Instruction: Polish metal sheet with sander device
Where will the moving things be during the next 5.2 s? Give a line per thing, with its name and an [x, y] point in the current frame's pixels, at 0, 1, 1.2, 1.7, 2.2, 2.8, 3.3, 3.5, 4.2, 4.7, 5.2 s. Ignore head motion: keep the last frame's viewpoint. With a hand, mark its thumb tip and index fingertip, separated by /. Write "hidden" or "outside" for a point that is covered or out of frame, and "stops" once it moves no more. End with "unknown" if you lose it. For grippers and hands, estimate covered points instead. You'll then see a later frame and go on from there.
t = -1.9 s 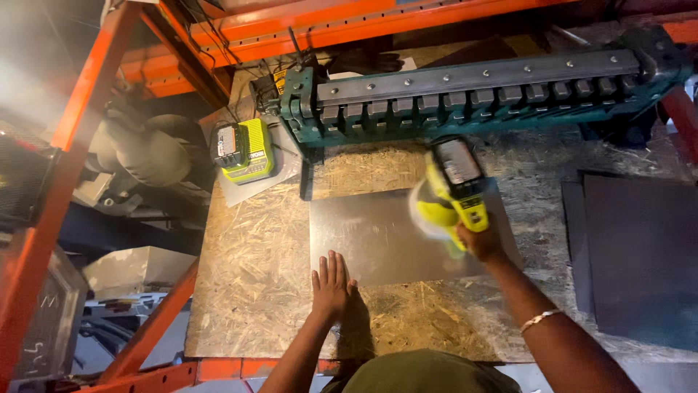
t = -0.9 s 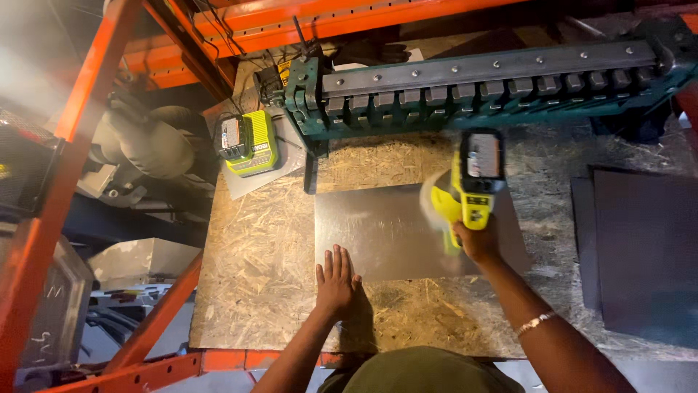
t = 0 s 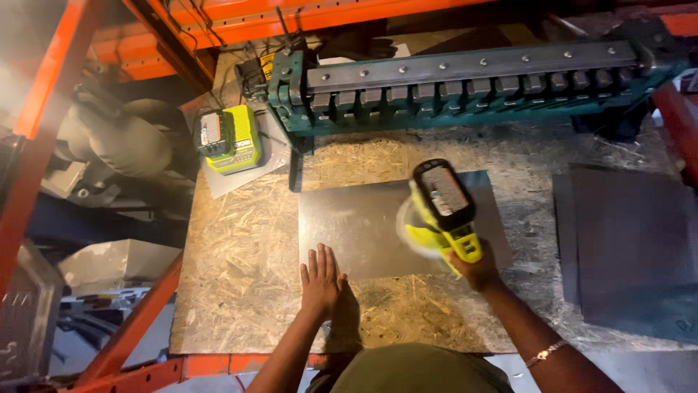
yellow-green cordless sander with black battery: [442, 214] [415, 206] [404, 222] [498, 224] [525, 233] [450, 231] [371, 222] [349, 230] [338, 225] [395, 225] [383, 213]
left hand: [344, 276]/[329, 251] [346, 271]/[330, 246] [345, 271]/[328, 246] [345, 271]/[329, 246] [343, 270]/[328, 246] [343, 269]/[328, 245] [346, 263]/[330, 243] [381, 267]/[360, 256] [360, 264]/[348, 249] [410, 268]/[399, 270] [400, 252]/[389, 253]
right hand: [443, 256]/[454, 247] [415, 249]/[420, 242] [413, 263]/[422, 261] [485, 268]/[490, 267] [503, 276]/[510, 273] [442, 276]/[446, 270] [375, 272]/[383, 257] [369, 276]/[373, 262] [437, 255]/[449, 228] [455, 246]/[476, 215] [458, 249]/[476, 213]

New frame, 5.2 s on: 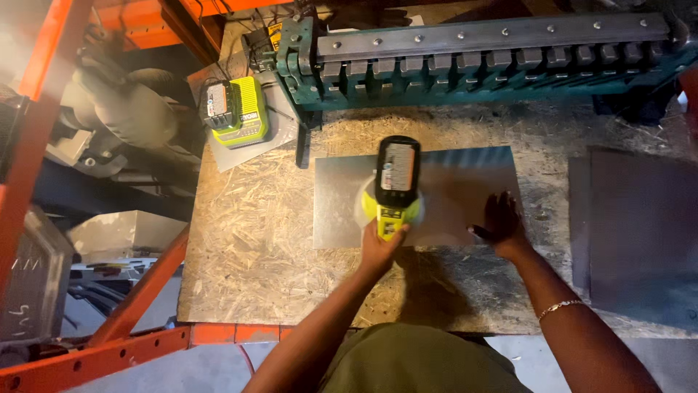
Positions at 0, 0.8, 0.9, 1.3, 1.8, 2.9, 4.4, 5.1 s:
yellow-green cordless sander with black battery: [395, 188] [311, 212] [313, 215] [341, 210] [335, 200] [339, 164] [407, 160] [352, 158]
left hand: [410, 228]/[399, 228] [331, 246]/[324, 254] [332, 249]/[326, 256] [342, 246]/[348, 243] [336, 232]/[343, 240] [341, 189]/[348, 201] [408, 185]/[407, 200] [358, 186]/[363, 198]
right hand: [468, 229]/[488, 194] [470, 230]/[490, 195] [469, 230]/[491, 195] [474, 233]/[496, 198] [480, 236]/[499, 199] [482, 244]/[502, 206] [474, 241]/[493, 202] [471, 239]/[492, 204]

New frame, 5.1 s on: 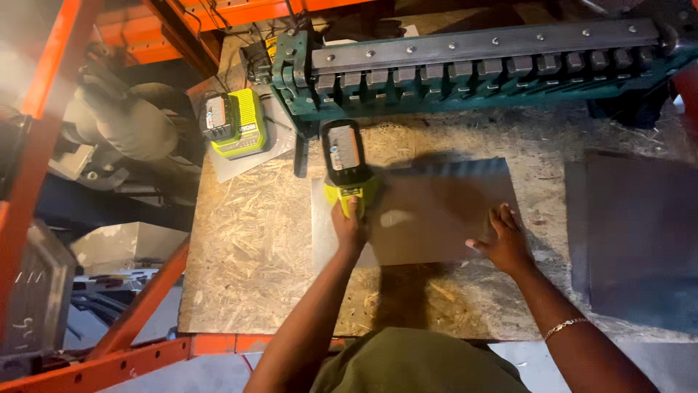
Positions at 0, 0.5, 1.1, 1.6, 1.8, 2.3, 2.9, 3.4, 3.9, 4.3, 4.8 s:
yellow-green cordless sander with black battery: [348, 167] [310, 176] [371, 168] [432, 171] [427, 171] [353, 176] [306, 183] [373, 183] [420, 186] [387, 184] [325, 185]
left hand: [355, 194]/[360, 207] [320, 197]/[328, 209] [380, 195]/[381, 207] [431, 200]/[429, 211] [425, 201]/[425, 214] [356, 203]/[360, 214] [316, 206]/[325, 215] [380, 213]/[381, 222] [419, 216]/[416, 231] [384, 214]/[386, 225] [329, 214]/[339, 225]

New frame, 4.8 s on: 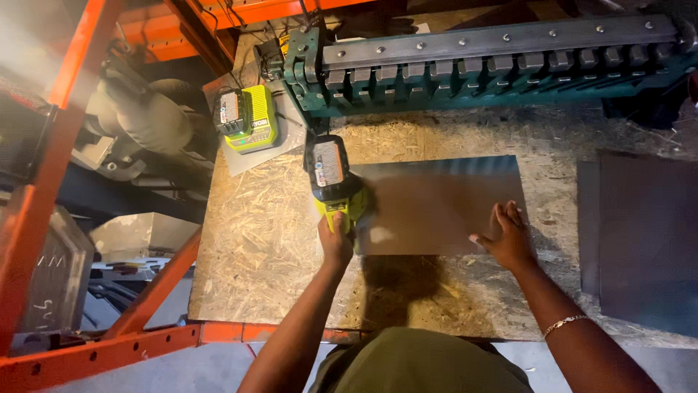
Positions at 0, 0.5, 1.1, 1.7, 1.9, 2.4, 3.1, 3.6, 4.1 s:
yellow-green cordless sander with black battery: [334, 181] [350, 186] [426, 191] [372, 191] [339, 195] [332, 195] [441, 199] [402, 198] [327, 205]
left hand: [337, 209]/[347, 220] [354, 216]/[359, 225] [426, 224]/[423, 236] [367, 223]/[370, 231] [342, 225]/[347, 234] [337, 226]/[343, 234] [438, 232]/[435, 243] [398, 231]/[400, 241] [336, 230]/[345, 242]
right hand: [475, 241]/[497, 207] [474, 240]/[498, 205] [470, 237]/[495, 204] [473, 238]/[496, 203] [472, 236]/[496, 202] [473, 233]/[496, 198] [495, 231]/[495, 197] stops

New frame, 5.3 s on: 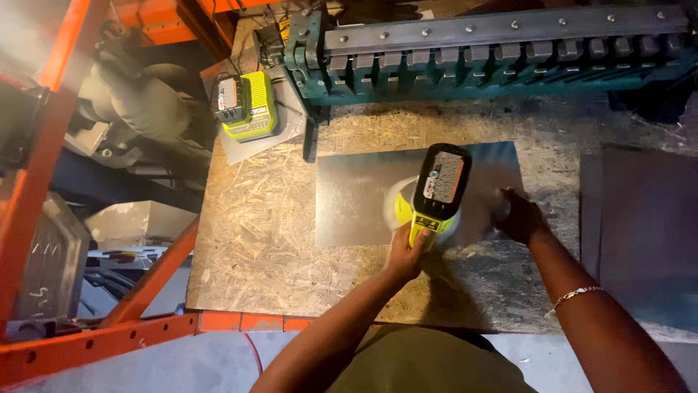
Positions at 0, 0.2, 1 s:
yellow-green cordless sander with black battery: [436, 195] [440, 199] [318, 216]
left hand: [431, 228]/[428, 241] [431, 234]/[427, 245] [326, 247]/[333, 254]

